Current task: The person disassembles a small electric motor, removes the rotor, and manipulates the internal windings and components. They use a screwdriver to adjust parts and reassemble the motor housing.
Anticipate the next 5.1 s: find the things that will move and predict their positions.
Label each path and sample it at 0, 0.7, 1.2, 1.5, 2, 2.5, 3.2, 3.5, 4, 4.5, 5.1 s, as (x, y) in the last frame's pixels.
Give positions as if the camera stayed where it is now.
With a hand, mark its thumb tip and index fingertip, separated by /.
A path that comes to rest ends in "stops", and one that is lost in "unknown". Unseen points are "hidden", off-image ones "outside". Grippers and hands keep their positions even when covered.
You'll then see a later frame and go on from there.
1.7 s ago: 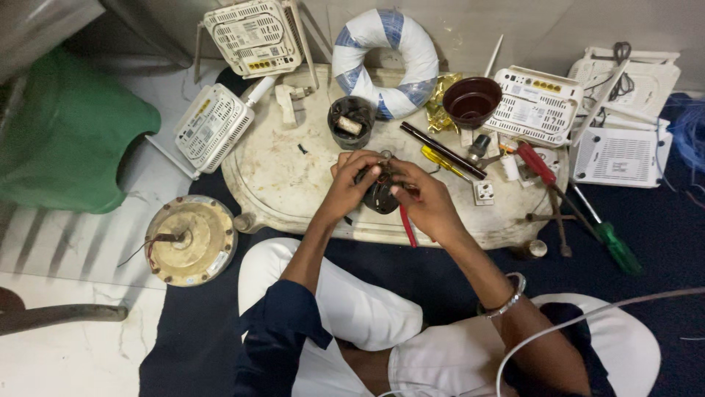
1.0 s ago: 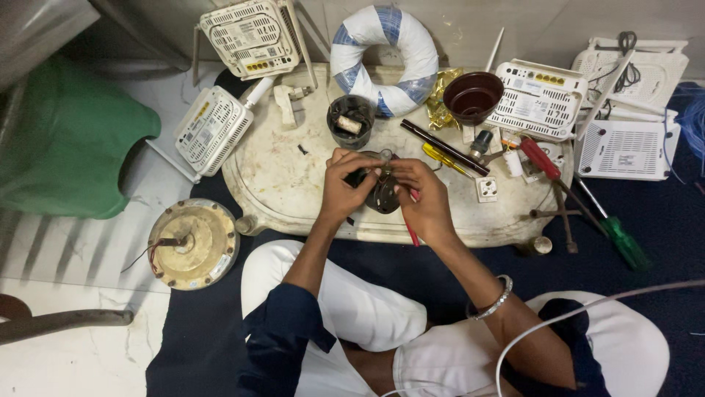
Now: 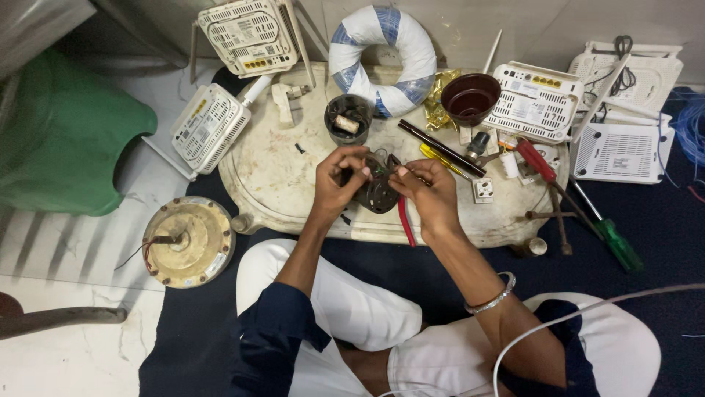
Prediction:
black motor end cover: (379, 193) (382, 195) (386, 189) (385, 189) (386, 189) (390, 187) (391, 184) stops
left hand: (367, 169)/(366, 151) (380, 181)/(377, 148) (373, 183)/(372, 140) (380, 177)/(367, 136) (360, 160)/(356, 130) (377, 175)/(380, 166) (368, 166)/(377, 162) (372, 173)/(380, 159) (375, 188)/(380, 155) (373, 185)/(376, 166) (378, 180)/(379, 170)
right hand: (402, 171)/(404, 168) (399, 172)/(400, 168) (366, 213)/(385, 172) (368, 213)/(395, 172) (369, 214)/(392, 171) (373, 213)/(385, 178) (374, 210)/(400, 166) (379, 203)/(398, 163) (380, 196)/(397, 168) (381, 195)/(395, 164) (383, 189)/(398, 162)

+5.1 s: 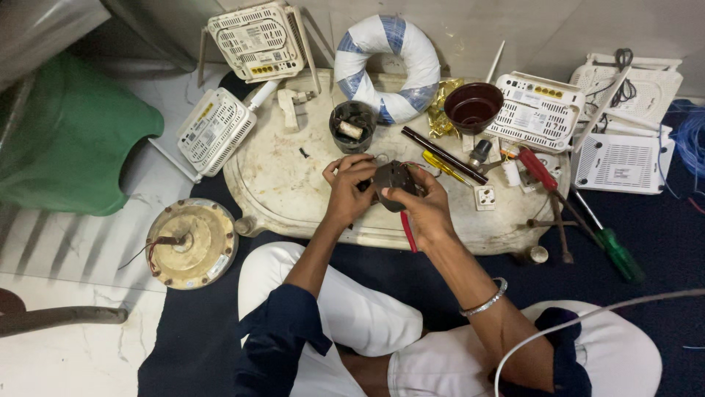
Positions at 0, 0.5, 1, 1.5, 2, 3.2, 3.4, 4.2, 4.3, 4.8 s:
black motor end cover: (394, 183) (398, 181) (398, 175) (423, 159) (422, 171) (417, 175) (421, 175) (417, 164) (412, 156) (412, 156)
left hand: (382, 184)/(384, 174) (381, 188)/(381, 175) (377, 180)/(378, 160) (372, 165)/(371, 159) (368, 164)/(367, 155) (362, 160)/(356, 149) (361, 161)/(355, 148) (366, 161)/(362, 150) (366, 161)/(363, 150) (377, 170)/(369, 150)
right hand: (387, 193)/(403, 167) (391, 190)/(409, 167) (380, 195)/(410, 151) (430, 160)/(423, 145) (455, 155)/(416, 153) (437, 172)/(432, 172) (440, 175)/(437, 174) (432, 181)/(433, 173) (428, 180)/(432, 173) (388, 191)/(388, 168)

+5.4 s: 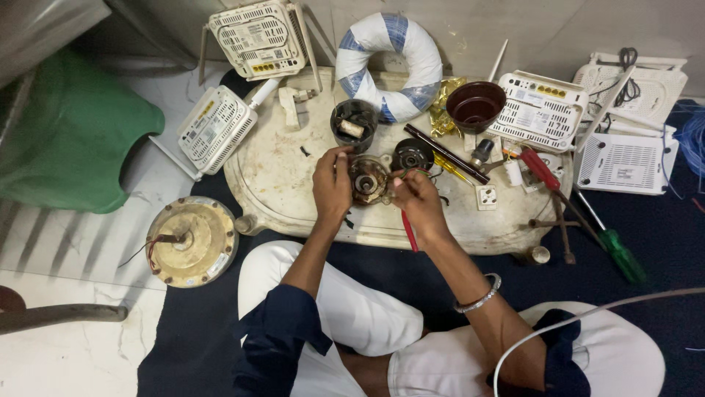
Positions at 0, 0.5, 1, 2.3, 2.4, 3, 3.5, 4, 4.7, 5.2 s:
motor stator with copper windings: (369, 182) (371, 183) (379, 184) (395, 191) (395, 191) (400, 190) (393, 191) (399, 180) (409, 176) (412, 173)
black motor housing with rotor: hidden hidden hidden hidden hidden (374, 190) (371, 188) (368, 186) (368, 175) (366, 172)
left hand: (342, 153)/(349, 149) (349, 160)/(349, 164) (365, 164)/(364, 163) (380, 174)/(379, 165) (381, 173)/(380, 165) (393, 238)/(388, 152) (390, 213)/(390, 161) (375, 212)/(373, 159) (384, 198)/(367, 153) (387, 194)/(359, 148)
right hand: (396, 180)/(394, 176) (408, 179)/(404, 176) (387, 196)/(398, 177) (380, 202)/(401, 184) (381, 201)/(401, 183) (393, 192)/(406, 180) (384, 197)/(399, 181) (395, 187)/(414, 169) (418, 168)/(421, 172) (436, 160)/(425, 165)

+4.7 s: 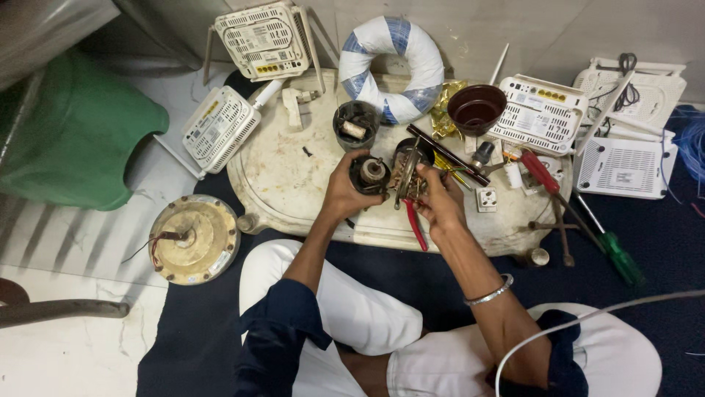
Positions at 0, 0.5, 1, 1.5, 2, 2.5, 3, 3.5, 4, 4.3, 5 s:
black motor housing with rotor: (370, 174) (368, 171) (357, 161) (359, 160) (350, 158) (362, 163) (368, 165) (365, 167) (379, 178) stops
left hand: (387, 197)/(370, 153) (389, 193)/(361, 147) (379, 174)/(346, 136) (372, 170)/(349, 135) (356, 166)/(340, 135) (352, 163)/(354, 139) (366, 175)/(360, 139) (390, 186)/(349, 134) (400, 203)/(368, 142) (400, 202)/(371, 146) (391, 202)/(387, 156)
right hand: (421, 168)/(423, 171) (438, 160)/(427, 165) (397, 193)/(424, 167) (398, 205)/(418, 160) (402, 205)/(423, 171) (397, 185)/(412, 159) (391, 201)/(390, 188) (401, 176)/(405, 168) (392, 179)/(396, 169) (399, 177)/(402, 170) (416, 169)/(415, 175)

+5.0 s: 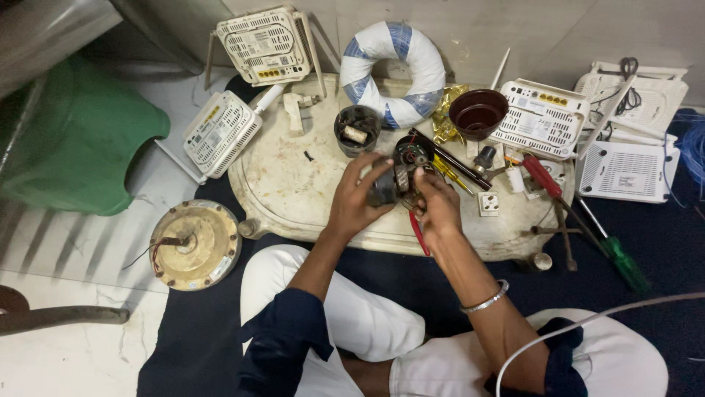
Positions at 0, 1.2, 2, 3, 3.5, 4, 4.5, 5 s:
black motor housing with rotor: (384, 183) (379, 170) (375, 177) (377, 179) (375, 175) (375, 171) (373, 169) (335, 159)
left hand: (393, 206)/(389, 161) (393, 189)/(368, 154) (355, 158)/(366, 156) (359, 156)/(372, 155) (356, 155)/(368, 155) (356, 155)/(362, 152) (352, 153)/(360, 151) (306, 147)/(338, 142)
right hand: (418, 173)/(417, 180) (409, 174)/(399, 177) (386, 191)/(387, 206) (386, 193)/(385, 203) (380, 196)/(375, 208) (382, 199)/(387, 193) (379, 197)/(386, 199) (388, 187)/(379, 207)

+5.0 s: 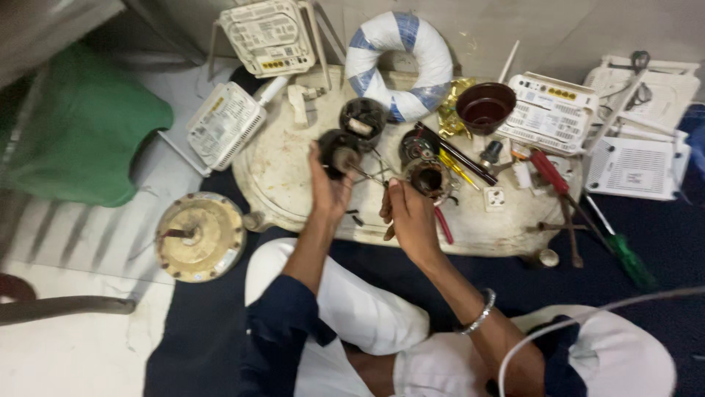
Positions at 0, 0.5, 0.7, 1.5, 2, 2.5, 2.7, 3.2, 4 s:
black motor housing with rotor: (340, 156) (366, 165) (363, 163) (357, 163) (357, 163) (360, 163) (368, 167) (377, 172) (375, 169)
small dark shaft sleeve: (400, 197) (405, 194) (406, 195) (396, 209) (391, 216) (391, 216) (391, 216) hidden hidden
left hand: (312, 143)/(344, 139) (341, 146)/(371, 149) (336, 147)/(370, 150) (330, 147)/(366, 149) (330, 147)/(366, 151) (333, 146)/(364, 148) (342, 147)/(369, 147) (359, 154)/(365, 154) (354, 151)/(361, 158)
right hand: (394, 185)/(384, 205) (390, 191)/(392, 175) (391, 193)/(392, 177) (394, 211)/(390, 205) (397, 223)/(387, 212) (394, 190)/(394, 176) (391, 179)/(389, 181) (384, 186)/(375, 202) (381, 190)/(386, 191)

